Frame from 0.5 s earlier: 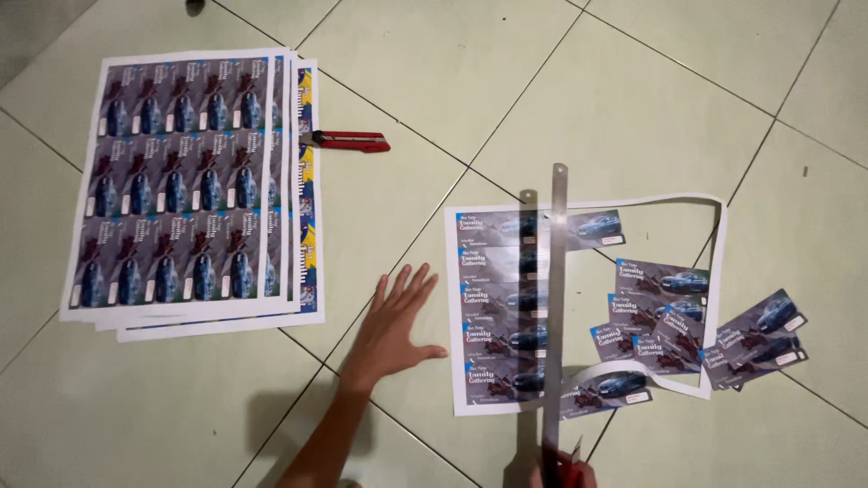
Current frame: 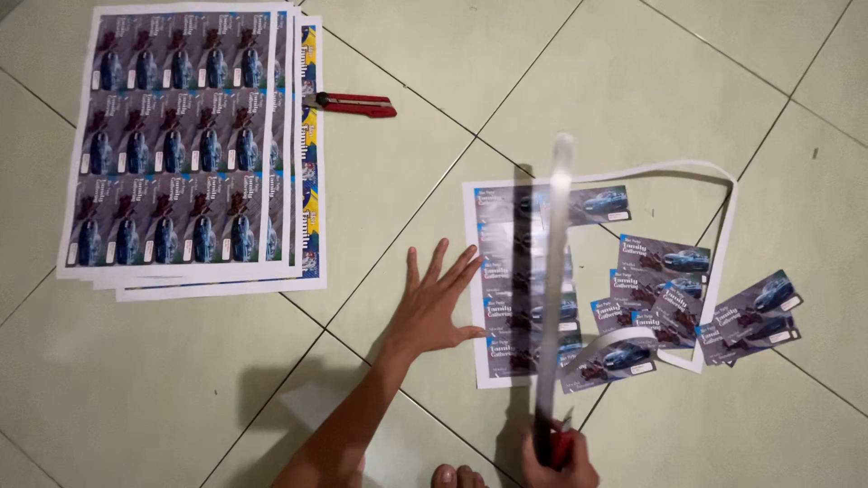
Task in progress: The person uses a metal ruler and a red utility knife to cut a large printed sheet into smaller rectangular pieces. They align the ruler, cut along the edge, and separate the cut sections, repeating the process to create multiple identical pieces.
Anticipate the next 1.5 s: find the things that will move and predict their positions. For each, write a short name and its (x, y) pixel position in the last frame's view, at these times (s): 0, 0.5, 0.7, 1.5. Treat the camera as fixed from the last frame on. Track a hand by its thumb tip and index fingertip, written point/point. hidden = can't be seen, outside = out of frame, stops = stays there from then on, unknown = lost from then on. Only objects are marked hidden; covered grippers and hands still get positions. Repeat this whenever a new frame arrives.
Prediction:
metal ruler: (553, 287) (476, 280) stops
red utility knife: (562, 443) (496, 414) (495, 412) (483, 415)
left hand: (488, 342)/(482, 265) (460, 293)/(450, 245) (475, 290)/(461, 239) (482, 294)/(469, 242)
right hand: (526, 434)/(547, 462) (480, 422)/(498, 413) (476, 415)/(495, 409) (475, 422)/(496, 405)

